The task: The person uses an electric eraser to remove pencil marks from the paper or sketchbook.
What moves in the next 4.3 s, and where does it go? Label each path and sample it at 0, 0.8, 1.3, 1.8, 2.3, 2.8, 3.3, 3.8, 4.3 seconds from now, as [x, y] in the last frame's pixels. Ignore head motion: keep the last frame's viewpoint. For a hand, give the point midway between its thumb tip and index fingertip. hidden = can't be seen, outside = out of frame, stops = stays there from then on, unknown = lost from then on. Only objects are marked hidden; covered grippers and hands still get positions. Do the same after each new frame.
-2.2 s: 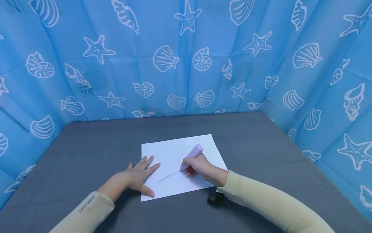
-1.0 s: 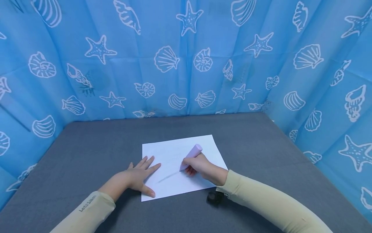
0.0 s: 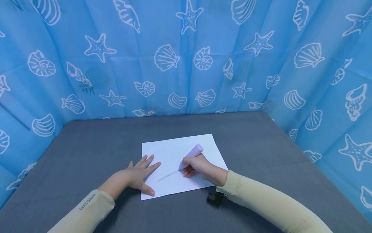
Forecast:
right hand: [186, 164] [185, 163] [194, 165] [193, 165] [187, 166] [184, 165] stops

